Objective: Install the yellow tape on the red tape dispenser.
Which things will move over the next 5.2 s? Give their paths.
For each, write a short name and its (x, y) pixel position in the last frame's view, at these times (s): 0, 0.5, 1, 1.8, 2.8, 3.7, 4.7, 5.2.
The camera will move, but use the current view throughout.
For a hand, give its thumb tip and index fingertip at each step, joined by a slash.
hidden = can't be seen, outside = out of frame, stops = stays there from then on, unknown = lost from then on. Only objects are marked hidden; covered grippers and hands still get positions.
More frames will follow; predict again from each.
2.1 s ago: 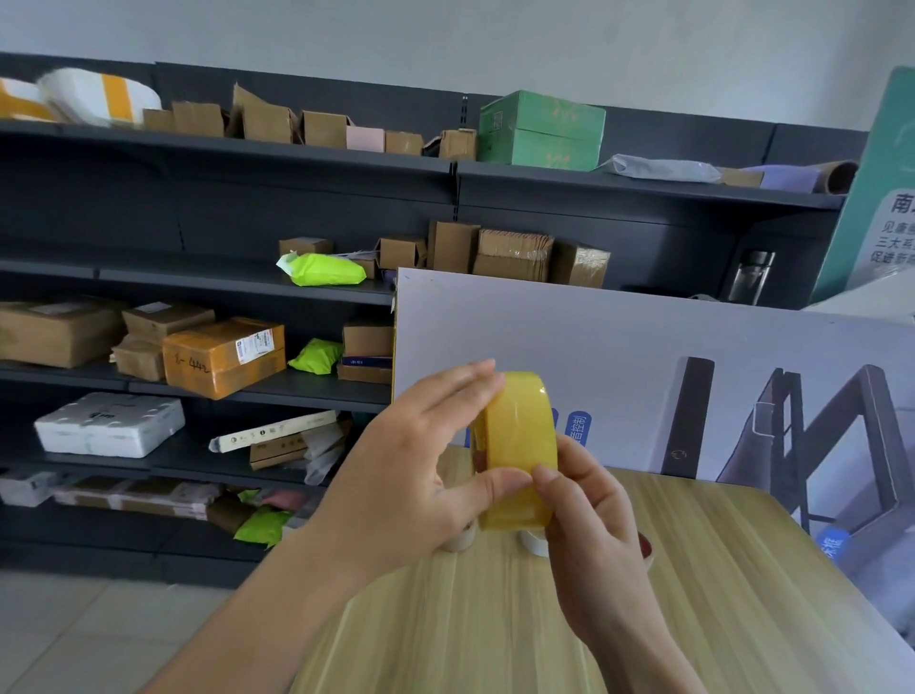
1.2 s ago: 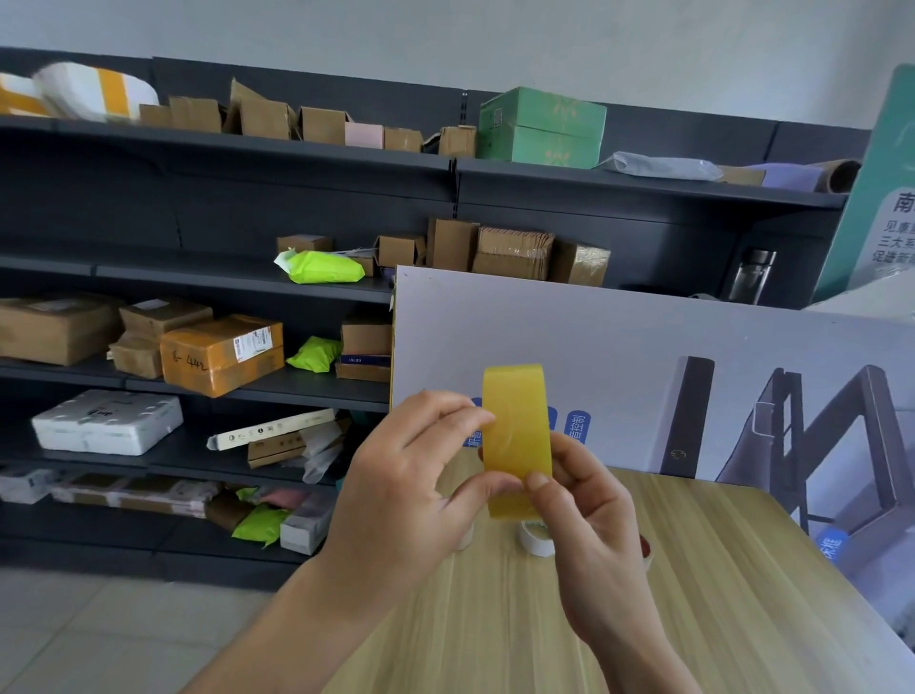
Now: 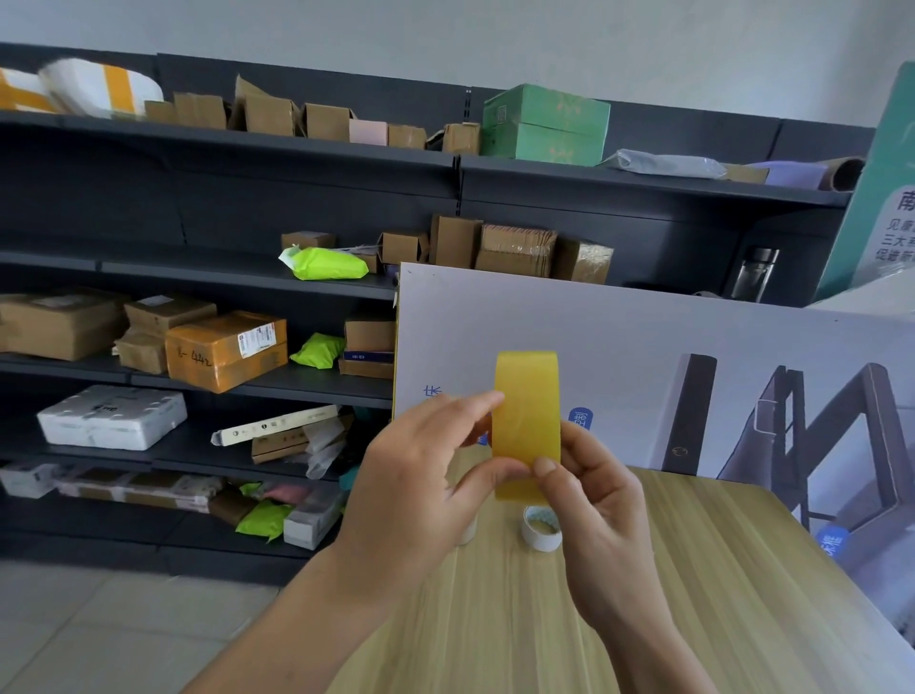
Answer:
yellow tape roll: (526, 425) (517, 434) (509, 441) (520, 451) (512, 438) (528, 434) (491, 469) (478, 492)
left hand: (530, 455)/(503, 392) (541, 449)/(483, 349) (545, 513)/(495, 365) (553, 522)/(537, 423) (550, 514)/(509, 351) (562, 526)/(543, 396) (468, 386)/(485, 377) (451, 418)/(478, 386)
right hand: (538, 458)/(512, 423) (535, 489)/(502, 440) (534, 466)/(490, 446) (535, 422)/(527, 458) (544, 483)/(495, 452) (544, 438)/(508, 426) (515, 477)/(464, 441) (515, 492)/(446, 459)

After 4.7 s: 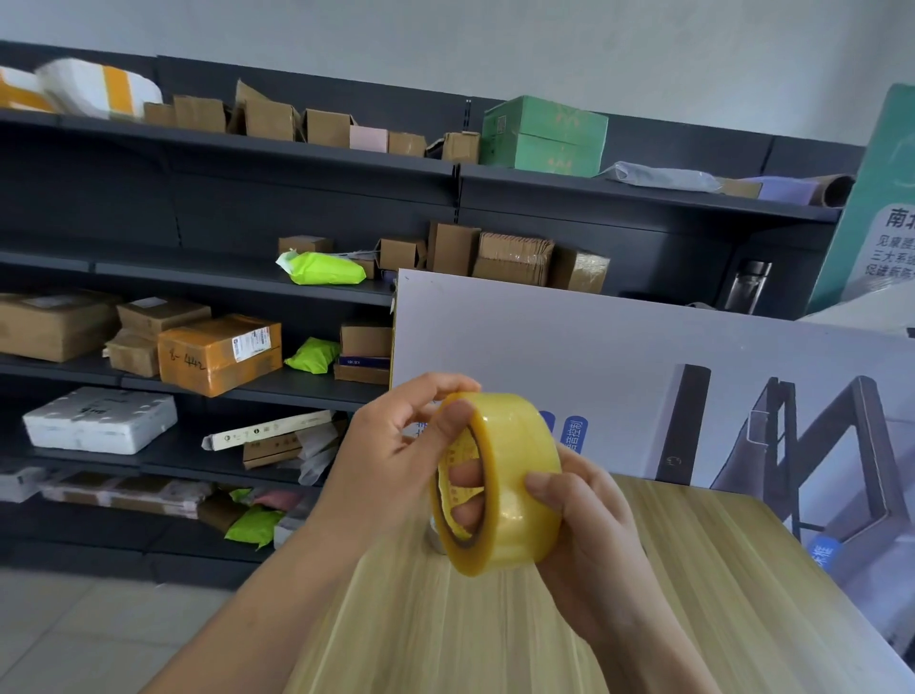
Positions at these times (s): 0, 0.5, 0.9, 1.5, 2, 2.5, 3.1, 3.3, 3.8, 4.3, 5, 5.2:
yellow tape roll: (496, 482) (482, 506) (481, 489) (486, 486) (486, 487) (479, 497) (488, 498) (484, 496) (485, 492) (481, 526) (469, 512) (476, 514)
left hand: (474, 399)/(488, 389) (454, 430)/(481, 397) (444, 413)/(450, 390) (446, 441)/(428, 422) (459, 464)/(444, 409) (456, 439)/(465, 402) (457, 430)/(473, 405) (457, 431)/(470, 408) (452, 430)/(479, 386) (505, 479)/(519, 423) (481, 460)/(470, 431) (486, 457)/(475, 432)
right hand: (521, 492)/(468, 454) (522, 507)/(450, 472) (517, 513)/(448, 463) (516, 518)/(452, 475) (499, 500)/(444, 452) (500, 509)/(439, 464) (520, 476)/(460, 469) (515, 480)/(450, 462) (520, 455)/(458, 483) (489, 498)/(448, 485) (468, 522)/(492, 435) (469, 509)/(497, 436)

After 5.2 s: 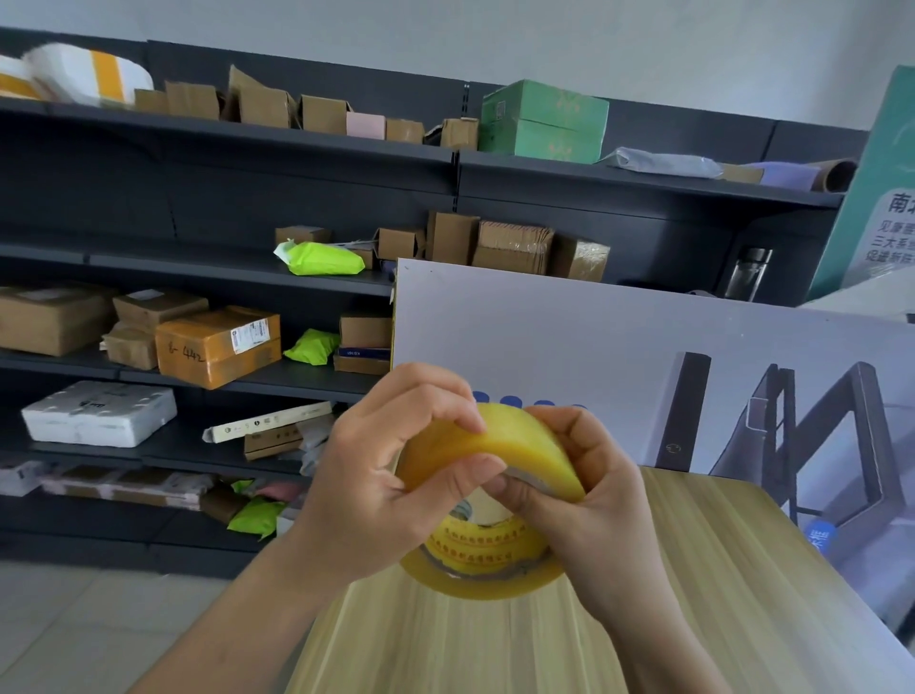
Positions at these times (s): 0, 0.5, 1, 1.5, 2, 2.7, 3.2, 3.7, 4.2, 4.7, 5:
yellow tape roll: (488, 501) (485, 506) (482, 506) (490, 525) (491, 542) (486, 536) (501, 536) (524, 498) (536, 478) (508, 467) (509, 467)
left hand: (497, 444)/(485, 419) (497, 449)/(467, 413) (499, 459)/(468, 408) (463, 431)/(485, 429) (474, 438)/(469, 457) (456, 412)/(460, 430) (454, 390)/(489, 409) (516, 458)/(519, 420) (516, 446)/(505, 449) (491, 417)/(500, 382) (487, 408)/(490, 390)
right hand: (481, 496)/(506, 423) (471, 496)/(501, 427) (489, 515)/(494, 424) (507, 522)/(496, 438) (505, 524)/(489, 452) (481, 492)/(509, 434) (491, 490)/(490, 481) (529, 459)/(549, 438) (553, 453)/(577, 423) (523, 456)/(553, 390) (543, 461)/(503, 453)

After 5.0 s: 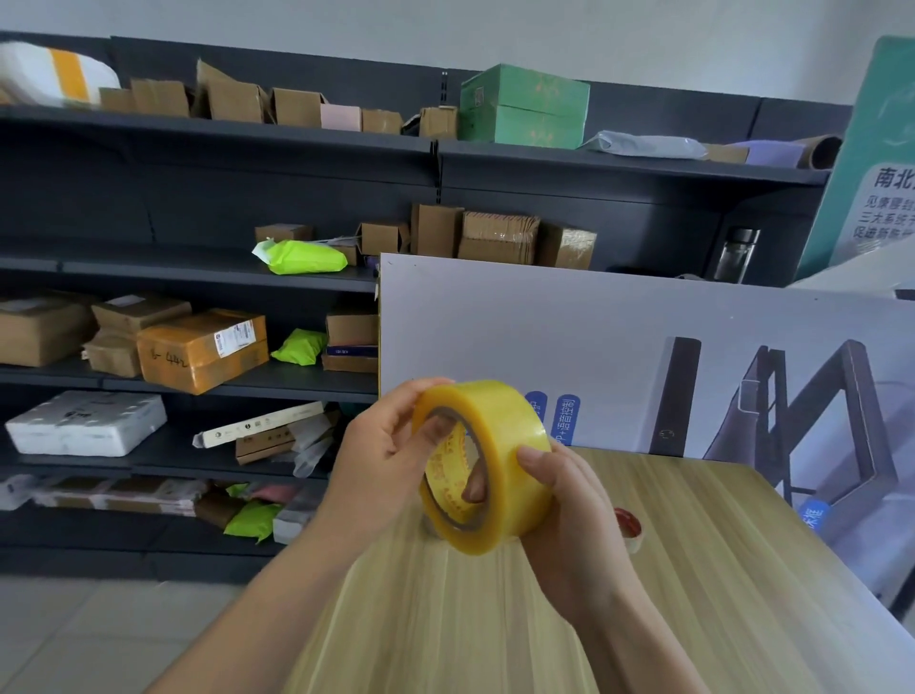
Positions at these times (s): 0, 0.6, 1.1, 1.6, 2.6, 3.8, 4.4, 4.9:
yellow tape roll: (483, 467) (481, 478) (483, 479) (484, 484) (470, 483) (454, 502) (466, 505) (467, 489)
left hand: (459, 406)/(464, 387) (450, 412)/(468, 381) (441, 419)/(493, 385) (420, 413)/(474, 374) (481, 453)/(493, 397) (454, 438)/(446, 409) (463, 458)/(476, 430) (461, 498)/(492, 405)
right hand: (514, 460)/(479, 452) (513, 486)/(447, 447) (507, 471)/(450, 450) (515, 472)/(449, 453) (488, 478)/(455, 454) (508, 489)/(465, 483) (521, 490)/(473, 469) (479, 502)/(442, 475)

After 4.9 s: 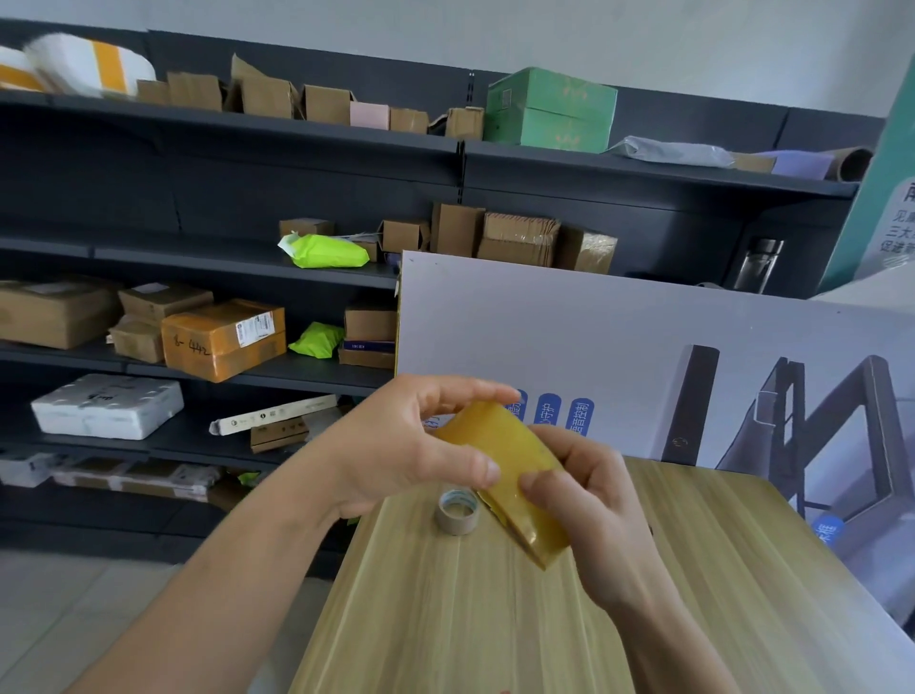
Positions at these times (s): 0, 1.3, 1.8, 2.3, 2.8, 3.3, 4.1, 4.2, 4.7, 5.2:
yellow tape roll: (509, 479) (494, 471) (493, 461) (491, 475) (488, 456) (484, 451) (491, 475) stops
left hand: (505, 488)/(532, 400) (536, 458)/(506, 383) (525, 473)/(512, 407) (493, 453)/(501, 403) (488, 440)/(463, 372) (492, 432)/(456, 361) (494, 425)/(474, 374) (492, 420)/(470, 370) (499, 420)/(472, 376) (483, 421)/(468, 393)
right hand: (524, 491)/(484, 466) (529, 455)/(520, 418) (559, 444)/(548, 430) (534, 458)/(532, 421) (516, 457)/(524, 433) (519, 434)/(522, 439) (516, 458)/(506, 439) (519, 461)/(502, 436) (519, 458)/(500, 438) (512, 460)/(500, 430)

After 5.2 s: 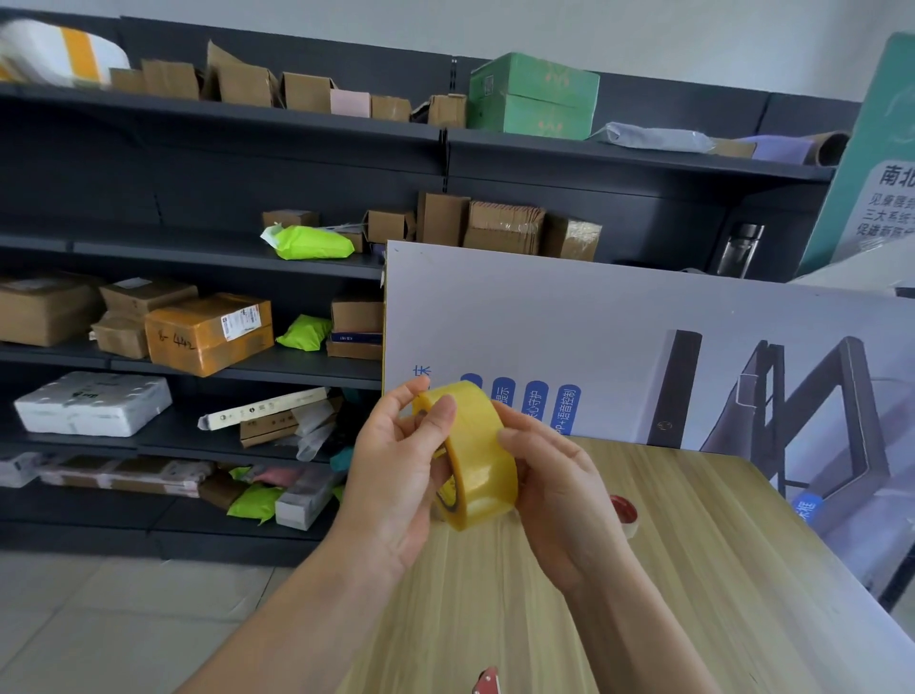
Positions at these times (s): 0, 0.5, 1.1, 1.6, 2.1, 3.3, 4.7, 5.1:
yellow tape roll: (467, 455) (479, 486) (471, 528) (474, 541) (459, 509) (482, 587) outside outside
red tape dispenser: (486, 683) (486, 683) (486, 683) (486, 683) (486, 683) (486, 683) outside outside
left hand: (456, 401)/(443, 375) (479, 415)/(511, 416) (477, 443)/(476, 462) (471, 446)/(490, 457) (453, 421)/(454, 437) (461, 470)/(459, 480) outside outside
right hand: (485, 437)/(475, 410) (513, 433)/(499, 426) (496, 450)/(495, 454) (493, 456)/(488, 457) (494, 428)/(482, 441) (478, 544)/(471, 555) outside outside

